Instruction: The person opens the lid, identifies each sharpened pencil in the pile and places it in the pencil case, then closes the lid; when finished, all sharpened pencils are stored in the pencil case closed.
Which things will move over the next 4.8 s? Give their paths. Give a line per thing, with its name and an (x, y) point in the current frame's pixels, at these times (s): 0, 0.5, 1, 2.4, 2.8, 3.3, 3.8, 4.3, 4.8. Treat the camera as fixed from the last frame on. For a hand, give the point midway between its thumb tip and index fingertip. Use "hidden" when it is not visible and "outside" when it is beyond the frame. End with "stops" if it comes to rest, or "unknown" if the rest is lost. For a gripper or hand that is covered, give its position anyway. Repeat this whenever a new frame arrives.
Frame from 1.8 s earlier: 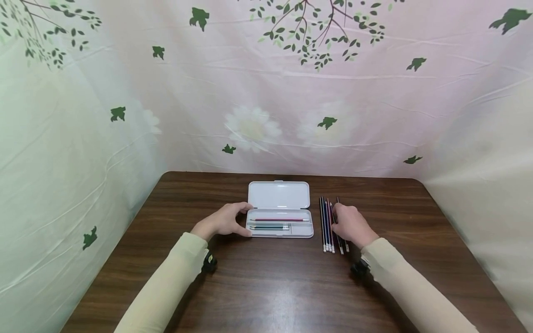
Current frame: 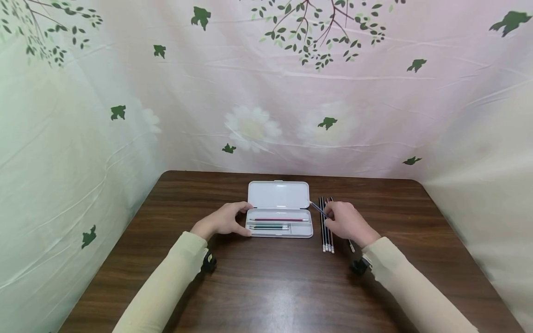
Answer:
purple sharpened pencil: (326, 216) (306, 215) (289, 217) (279, 219) stops
right hand: (331, 218) (311, 216) (295, 217) (311, 219) (324, 225) (330, 225) (332, 226) stops

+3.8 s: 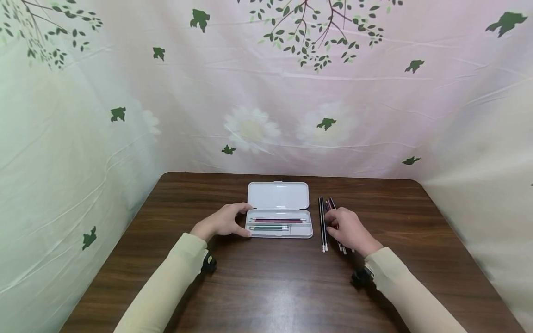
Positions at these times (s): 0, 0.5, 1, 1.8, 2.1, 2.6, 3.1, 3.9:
dark blue sharpened pencil: (331, 225) (331, 225) (329, 224) (329, 220) (329, 215) (319, 216) (306, 215) (283, 217)
right hand: (332, 226) (333, 226) (333, 228) (338, 229) (336, 224) (329, 221) (315, 219) (292, 218)

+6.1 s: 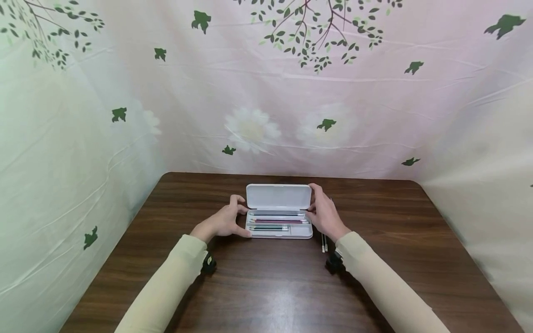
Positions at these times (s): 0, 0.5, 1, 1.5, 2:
right hand: (312, 200) (313, 208) (313, 222) stops

